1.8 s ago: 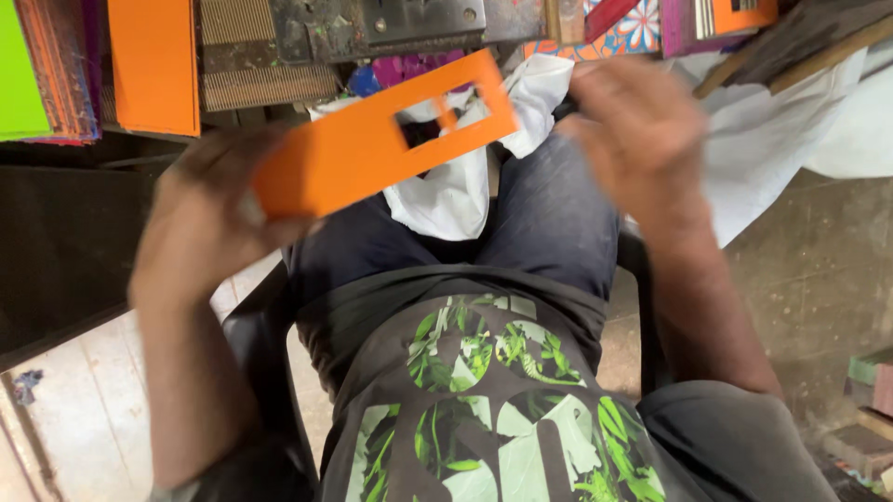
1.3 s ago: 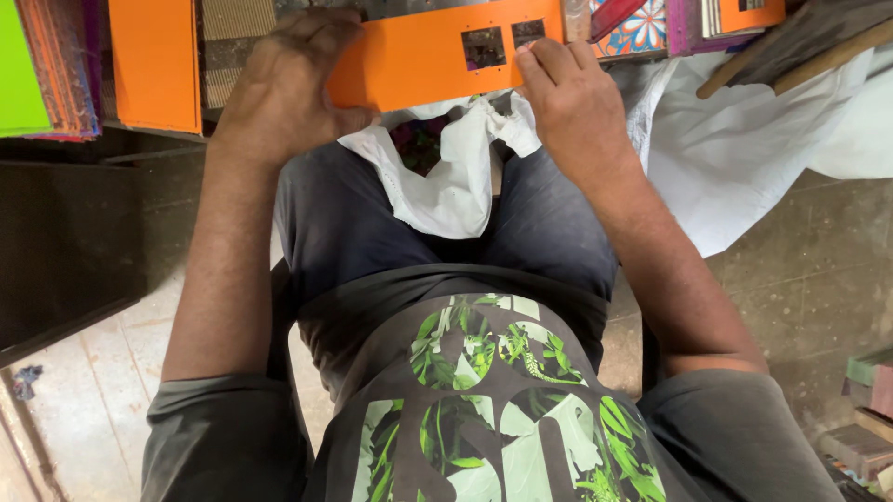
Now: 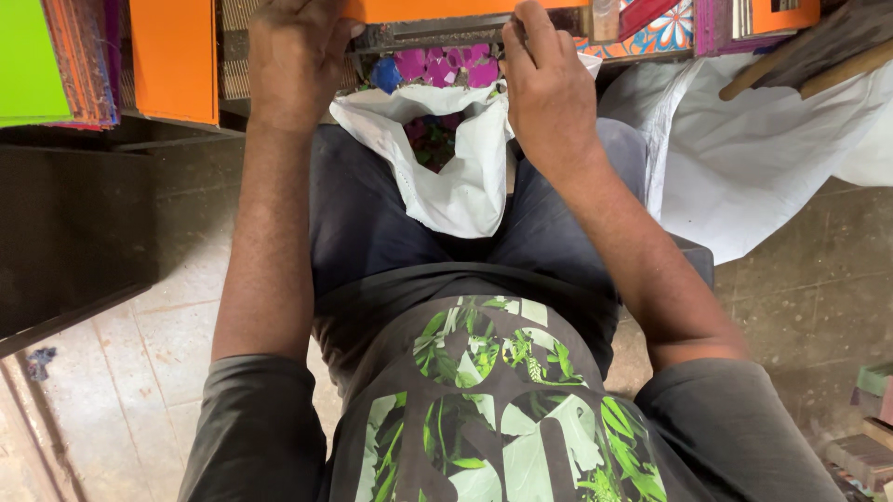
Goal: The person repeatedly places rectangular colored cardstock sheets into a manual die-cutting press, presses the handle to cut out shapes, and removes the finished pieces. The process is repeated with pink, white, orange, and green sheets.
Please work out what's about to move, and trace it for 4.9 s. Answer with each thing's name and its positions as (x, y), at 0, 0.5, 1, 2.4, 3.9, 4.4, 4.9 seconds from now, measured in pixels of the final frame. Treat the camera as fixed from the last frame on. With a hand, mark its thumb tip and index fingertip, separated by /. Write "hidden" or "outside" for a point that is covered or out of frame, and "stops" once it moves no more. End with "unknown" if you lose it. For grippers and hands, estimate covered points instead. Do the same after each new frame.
orange cardstock sheet with cutouts: (174, 59) (174, 59) (174, 59) (174, 59) (176, 30) (206, 127) (362, 141)
left hand: (352, 25)/(346, 1) (357, 24)/(347, 0) (356, 24)/outside (363, 26)/(353, 21) (201, 134)/(149, 122) (191, 236)/(125, 205) (305, 232)/(258, 155)
right hand: (503, 71)/(508, 25) (502, 75)/(511, 38) (496, 87)/(498, 58) (569, 15)/(567, 0) unknown

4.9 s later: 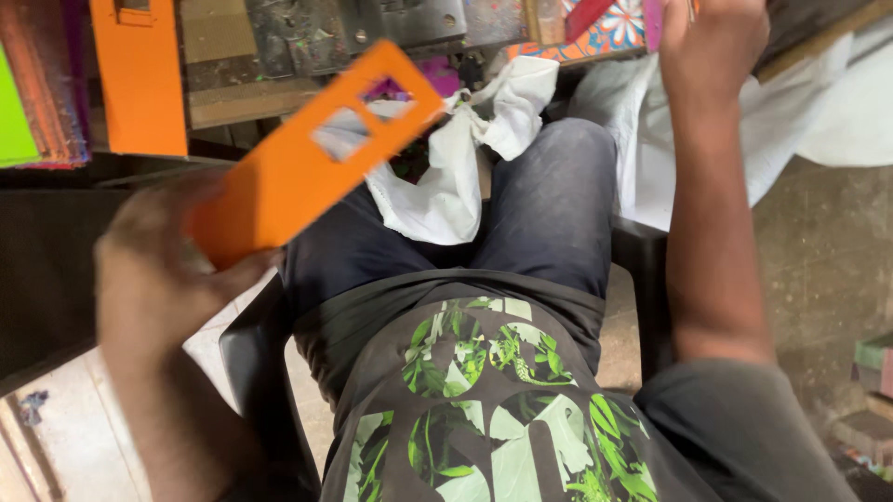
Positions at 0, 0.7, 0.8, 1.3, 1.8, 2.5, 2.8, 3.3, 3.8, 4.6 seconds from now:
orange cardstock sheet with cutouts: (315, 156) (394, 74) (398, 69) (400, 59) (401, 61) (396, 62) (404, 60) (405, 57) (405, 23) (394, 19)
left hand: (271, 251)/(213, 179) (337, 140)/(300, 75) (320, 139)/(288, 85) (327, 126)/(305, 87) (330, 124)/(304, 80) (329, 121)/(301, 78) (335, 120)/(307, 75) (332, 113)/(305, 73) (321, 52)/(300, 29) (321, 50)/(303, 40)

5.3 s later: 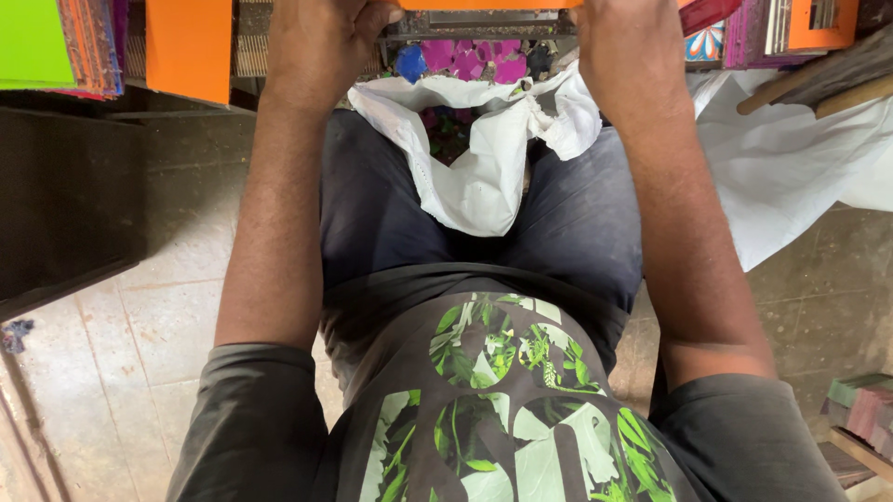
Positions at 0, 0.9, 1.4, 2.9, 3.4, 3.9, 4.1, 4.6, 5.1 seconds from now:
orange cardstock sheet with cutouts: (491, 4) (494, 7) (495, 15) hidden (819, 33) (829, 37) stops
orange cardstock sheet with cutouts: (188, 49) (188, 49) (188, 49) (219, 67) (409, 148) (514, 62) (512, 43) (494, 3) (488, 0)
right hand: (587, 19)/(592, 6) (591, 19)/(599, 5) (605, 36)/(602, 17) unknown

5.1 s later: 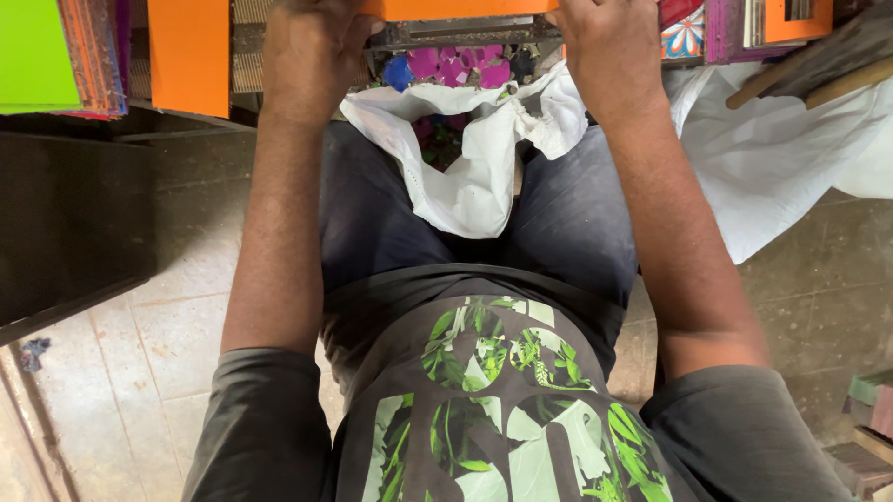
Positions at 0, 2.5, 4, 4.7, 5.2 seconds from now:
orange cardstock sheet with cutouts: (463, 8) (464, 31) (790, 33) (801, 39) (801, 39)
orange cardstock sheet with cutouts: (190, 56) (190, 56) (219, 123) (470, 78) (469, 58)
left hand: (371, 20)/(363, 2) (375, 60)/(363, 37) (211, 224)/(139, 185) (379, 128)/(362, 68) (368, 104)/(358, 69)
right hand: (557, 15)/(567, 4) (575, 43)/(573, 36) (777, 20)/(794, 10) (551, 99)/(552, 67) (552, 97)/(556, 59)

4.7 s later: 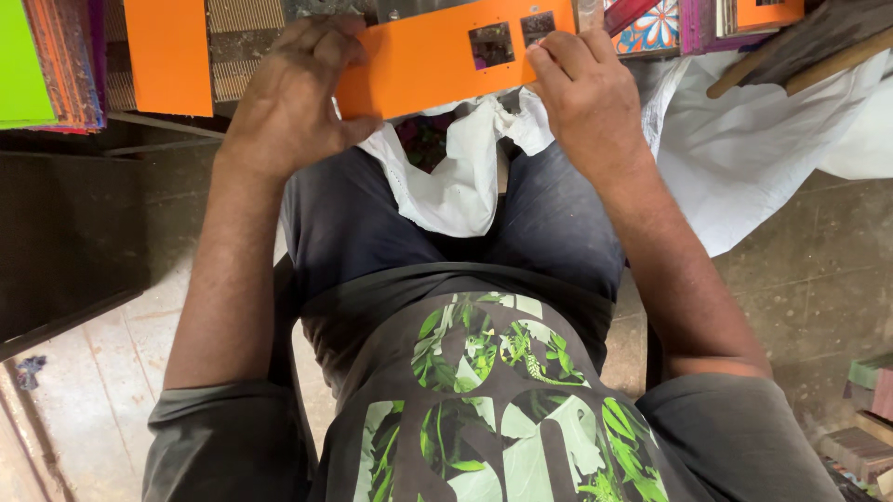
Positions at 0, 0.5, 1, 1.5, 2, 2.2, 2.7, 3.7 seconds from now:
orange cardstock sheet with cutouts: (455, 59) (453, 41) (445, 10) (442, 14) (444, 13) (443, 13) (444, 14) (454, 8)
left hand: (370, 117)/(351, 56) (358, 94)/(347, 59) (340, 26)/(339, 7) (349, 26)/(342, 11) (346, 25)/(338, 11) (346, 25)/(339, 7) (348, 25)/(341, 10) (351, 24)/(346, 9)
right hand: (536, 84)/(536, 52) (537, 82)/(539, 44) (543, 18)/(546, 12) (541, 11)/(545, 9) (547, 16)/(546, 12) (549, 28)/(539, 12) (541, 20)/(544, 8) unknown

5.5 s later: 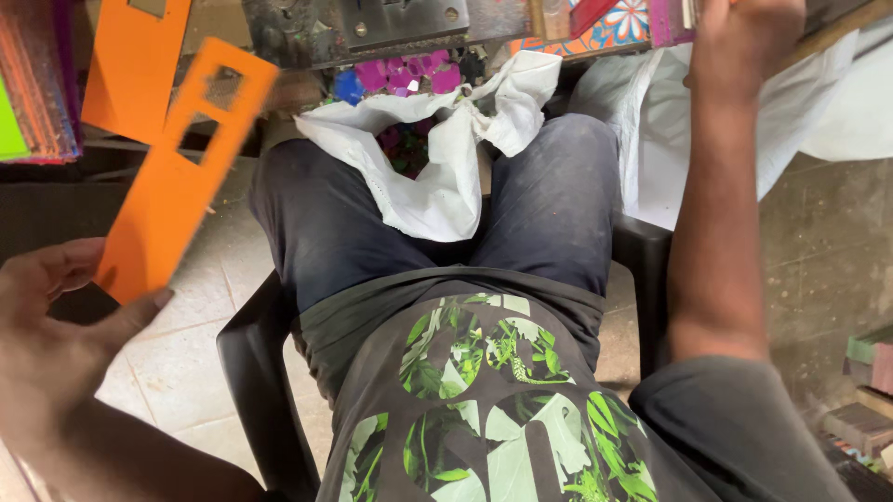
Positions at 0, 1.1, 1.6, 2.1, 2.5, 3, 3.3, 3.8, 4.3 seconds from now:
orange cardstock sheet with cutouts: (186, 173) (407, 56) (399, 27) (403, 13) (408, 18) (395, 22) (393, 23) (400, 24) (403, 21)
left hand: (171, 280)/(98, 249) (330, 119)/(298, 68) (301, 60)/(292, 26) (302, 40)/(291, 17) (303, 50)/(294, 35) (302, 35)/(290, 20) (305, 41)/(288, 30) (303, 47)/(286, 30) (307, 44)/(289, 22)
right hand: outside/(725, 3) (515, 83)/(510, 52) (525, 31)/(514, 10) (506, 15)/(518, 4) (510, 13)/(508, 1) (511, 17)/(508, 3) (511, 19)/(510, 6) (504, 17)/(513, 10) (504, 15)/(523, 9)

